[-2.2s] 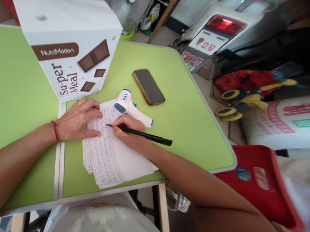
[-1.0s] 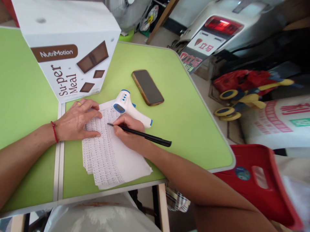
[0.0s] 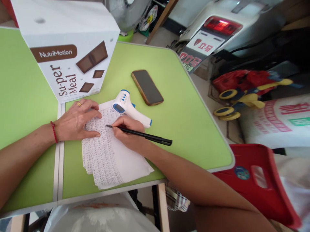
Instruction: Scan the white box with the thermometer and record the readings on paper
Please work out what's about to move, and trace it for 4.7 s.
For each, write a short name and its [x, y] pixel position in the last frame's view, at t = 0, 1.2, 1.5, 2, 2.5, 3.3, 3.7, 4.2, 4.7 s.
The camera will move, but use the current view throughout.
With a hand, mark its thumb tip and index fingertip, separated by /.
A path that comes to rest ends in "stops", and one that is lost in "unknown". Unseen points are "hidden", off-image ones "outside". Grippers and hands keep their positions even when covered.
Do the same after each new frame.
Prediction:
black pen: [139, 134] [143, 134] [143, 135] [139, 137] [141, 137] [144, 135] [144, 134] [146, 136] [141, 138]

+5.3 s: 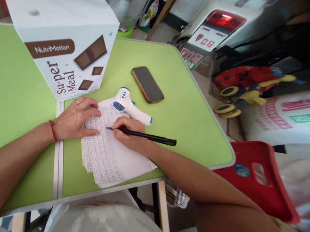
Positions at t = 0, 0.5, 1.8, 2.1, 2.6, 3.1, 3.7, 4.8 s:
white NutriMotion box: [67, 47] [67, 47] hidden [63, 56] [82, 74] [83, 76] [83, 77] [69, 47]
white and blue infrared thermometer: [130, 106] [130, 106] [120, 105] [127, 96] [112, 124] [110, 127] [110, 125] [121, 105]
black pen: [142, 135] [144, 135] [131, 159] stops
right hand: [116, 130]/[115, 132] [117, 129]/[116, 132] [118, 114]/[122, 101] [121, 111]/[123, 101] [106, 132]/[108, 131] [104, 135]/[107, 133] [104, 134]/[104, 131] [117, 117]/[118, 110]

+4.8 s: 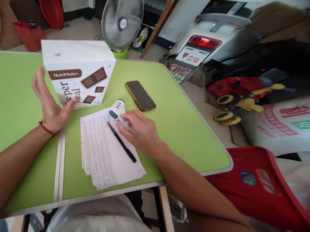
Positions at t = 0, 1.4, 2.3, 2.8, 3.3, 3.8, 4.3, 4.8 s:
white and blue infrared thermometer: [120, 113] [127, 115] stops
black pen: [122, 142] [137, 131] [138, 131] [139, 133] [135, 133] [135, 133] [135, 135] [135, 136]
right hand: [118, 123]/[118, 118] [114, 129]/[112, 129] [115, 128]/[113, 130] [115, 130]/[114, 132] [112, 131]/[109, 132] [111, 132]/[108, 133] stops

